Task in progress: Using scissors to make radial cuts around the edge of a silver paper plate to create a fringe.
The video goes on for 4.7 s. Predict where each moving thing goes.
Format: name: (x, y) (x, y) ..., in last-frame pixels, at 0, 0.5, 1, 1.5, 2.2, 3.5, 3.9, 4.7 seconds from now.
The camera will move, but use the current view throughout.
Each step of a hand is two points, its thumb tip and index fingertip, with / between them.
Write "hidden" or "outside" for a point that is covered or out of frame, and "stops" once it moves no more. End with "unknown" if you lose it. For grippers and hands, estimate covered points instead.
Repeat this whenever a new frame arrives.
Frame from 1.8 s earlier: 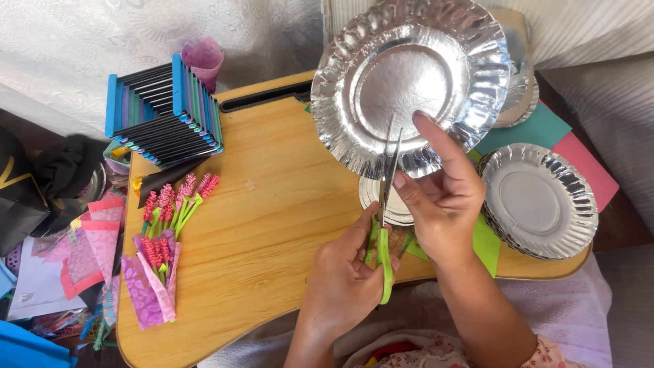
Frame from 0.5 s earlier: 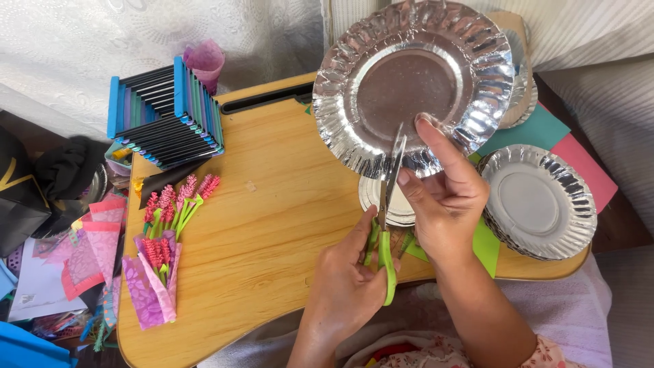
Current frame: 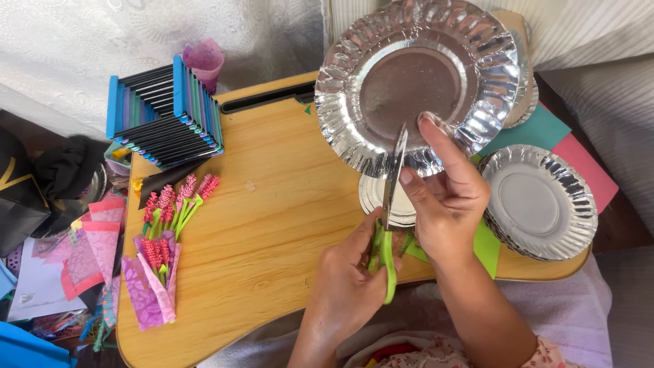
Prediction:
silver paper plate: (415, 88) (417, 88) (417, 84) (415, 86) (426, 86) (421, 85) (424, 84) (432, 85)
left hand: (394, 263)/(381, 210) (391, 257)/(387, 209) (397, 249)/(390, 211) (401, 257)/(385, 204) (404, 262)/(383, 203) (396, 249)/(386, 205) (399, 248)/(386, 202) (406, 260)/(382, 203)

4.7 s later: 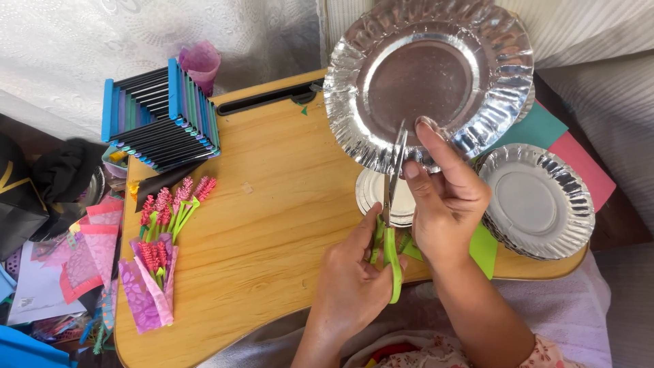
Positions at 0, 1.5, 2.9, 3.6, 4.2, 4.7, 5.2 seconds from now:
silver paper plate: (426, 85) (424, 84) (415, 96) stops
left hand: (403, 261)/(379, 204) (396, 245)/(384, 205) (393, 258)/(375, 201) (401, 266)/(376, 206) (401, 259)/(383, 205) (404, 267)/(381, 205) (397, 263)/(378, 202)
right hand: (409, 165)/(427, 131) (400, 168)/(418, 133) (401, 170)/(416, 139) stops

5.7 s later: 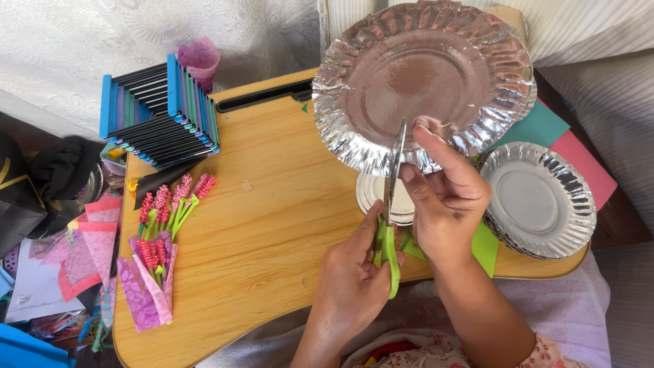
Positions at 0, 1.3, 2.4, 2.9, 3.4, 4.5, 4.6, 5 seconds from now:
left hand: (393, 259)/(380, 202) (393, 256)/(382, 202) (406, 260)/(380, 203) (406, 264)/(378, 204) (402, 259)/(376, 200) (391, 255)/(375, 194) (391, 255)/(375, 195) (397, 256)/(376, 196)

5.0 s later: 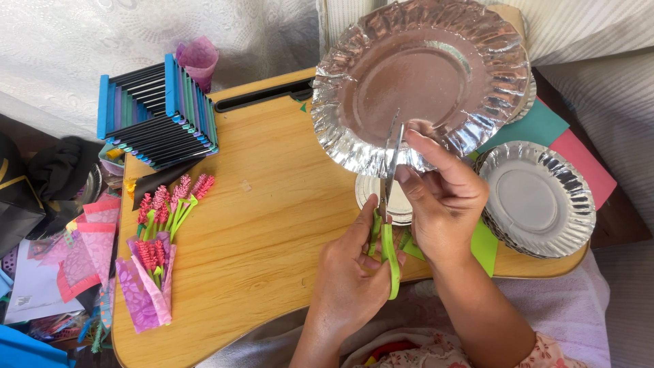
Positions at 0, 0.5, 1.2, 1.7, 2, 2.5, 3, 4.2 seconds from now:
right hand: (399, 168)/(414, 136) (399, 171)/(414, 139) (402, 169)/(423, 131) (400, 169)/(424, 132) (401, 169)/(427, 130) (403, 166)/(428, 126) (400, 168)/(425, 128) (394, 170)/(415, 131)

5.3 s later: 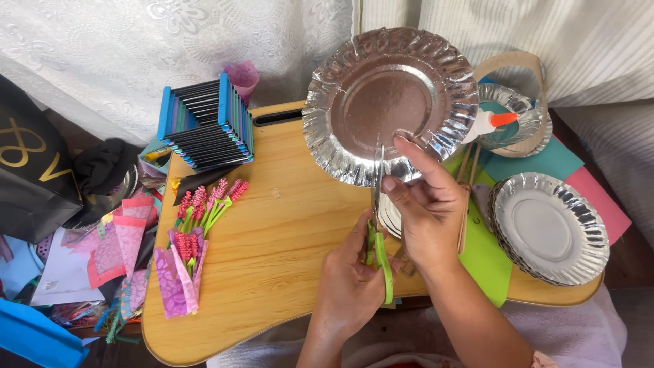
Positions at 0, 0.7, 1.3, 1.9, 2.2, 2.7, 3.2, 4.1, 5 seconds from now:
silver paper plate: (389, 106) (395, 119) (392, 119) (390, 122) (395, 119) (399, 117) (401, 115) (405, 111) (406, 117)
right hand: (383, 181)/(401, 142) (388, 188)/(402, 153) (389, 189)/(408, 150) (388, 187)/(406, 150) (391, 188)/(408, 151) (390, 187)/(409, 149) (393, 186)/(412, 147) (394, 184)/(413, 146) (402, 181)/(421, 150)

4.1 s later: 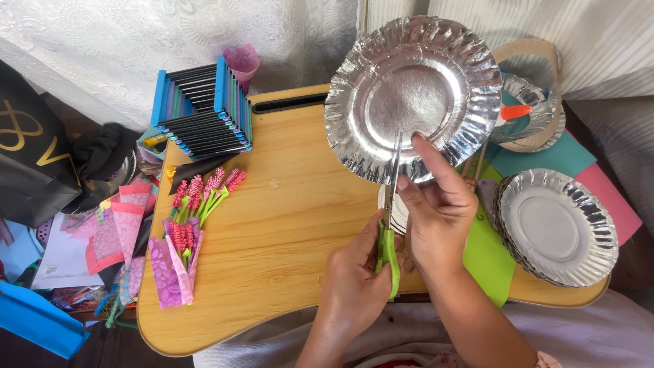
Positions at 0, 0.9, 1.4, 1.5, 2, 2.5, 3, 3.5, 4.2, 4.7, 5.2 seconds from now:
right hand: (398, 179)/(419, 139) (406, 176)/(427, 144) (402, 178)/(430, 143) (402, 178)/(430, 142) (399, 179)/(426, 140) (401, 177)/(430, 138) stops

